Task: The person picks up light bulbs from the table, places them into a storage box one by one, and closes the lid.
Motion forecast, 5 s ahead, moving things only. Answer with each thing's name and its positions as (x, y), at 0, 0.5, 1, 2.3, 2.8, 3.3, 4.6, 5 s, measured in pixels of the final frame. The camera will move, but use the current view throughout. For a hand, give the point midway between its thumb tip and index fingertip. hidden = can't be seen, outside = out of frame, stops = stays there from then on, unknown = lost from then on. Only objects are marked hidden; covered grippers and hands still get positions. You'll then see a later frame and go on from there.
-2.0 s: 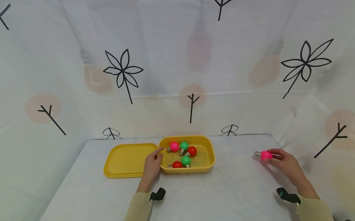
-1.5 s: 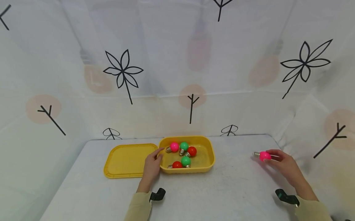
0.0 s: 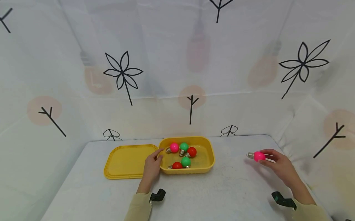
pink light bulb: (258, 157) (255, 156) (251, 157) (236, 156) (230, 155) (223, 154) (205, 153) (202, 153)
right hand: (265, 156) (262, 156) (257, 156) (243, 156) (237, 155) (230, 155) (211, 153) (207, 154)

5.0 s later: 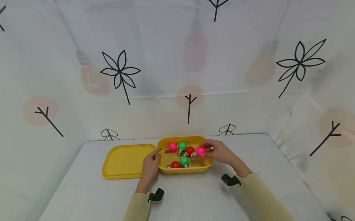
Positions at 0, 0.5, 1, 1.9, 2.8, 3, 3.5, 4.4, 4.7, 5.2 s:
pink light bulb: (200, 152) (196, 153) (195, 153) (193, 155) (203, 163) stops
right hand: (205, 153) (201, 153) (200, 153) (197, 154) (196, 152) (196, 152) (195, 151) (194, 149) (191, 151) (187, 153)

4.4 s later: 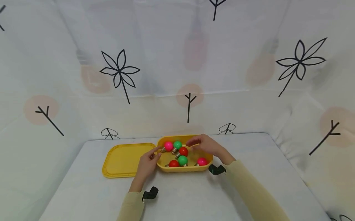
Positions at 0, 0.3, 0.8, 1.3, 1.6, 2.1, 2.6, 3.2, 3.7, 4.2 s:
left hand: (165, 151) (164, 152) (161, 154) (149, 159) (137, 162) (120, 164) (112, 165) (108, 163) stops
right hand: (194, 148) (191, 150) (186, 152) (179, 159) (174, 162) (163, 169) (151, 175) (147, 176) (144, 177) (145, 174)

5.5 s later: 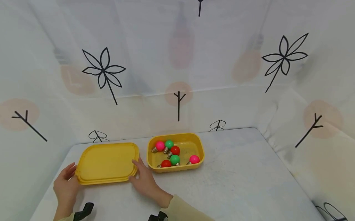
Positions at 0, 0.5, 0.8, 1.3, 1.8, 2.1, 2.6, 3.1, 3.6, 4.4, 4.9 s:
yellow plastic lid: (108, 163) (104, 162) (104, 160) (106, 158) (107, 157) (107, 157) (107, 157) (107, 157) (106, 157) (102, 154) (102, 156)
left hand: (75, 171) (70, 171) (70, 170) (73, 168) (74, 168) (74, 167) (75, 166) (77, 164) (74, 163) (74, 161) (69, 161)
right hand: (134, 169) (133, 166) (135, 163) (138, 157) (141, 154) (141, 153) (141, 152) (142, 151) stops

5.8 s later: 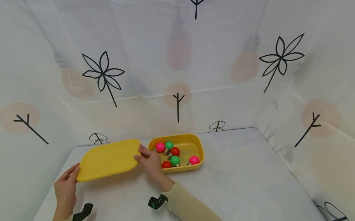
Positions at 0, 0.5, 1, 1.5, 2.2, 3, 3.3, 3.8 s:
yellow plastic lid: (109, 160) (112, 160) (113, 160) (115, 160) (122, 157) (135, 162) (143, 161) (152, 157)
left hand: (79, 165) (84, 166) (85, 166) (88, 167) (97, 164) (110, 169) (117, 169) (128, 164)
right hand: (141, 152) (141, 153) (142, 153) (144, 154) (150, 151) (165, 155) (171, 155) (180, 152)

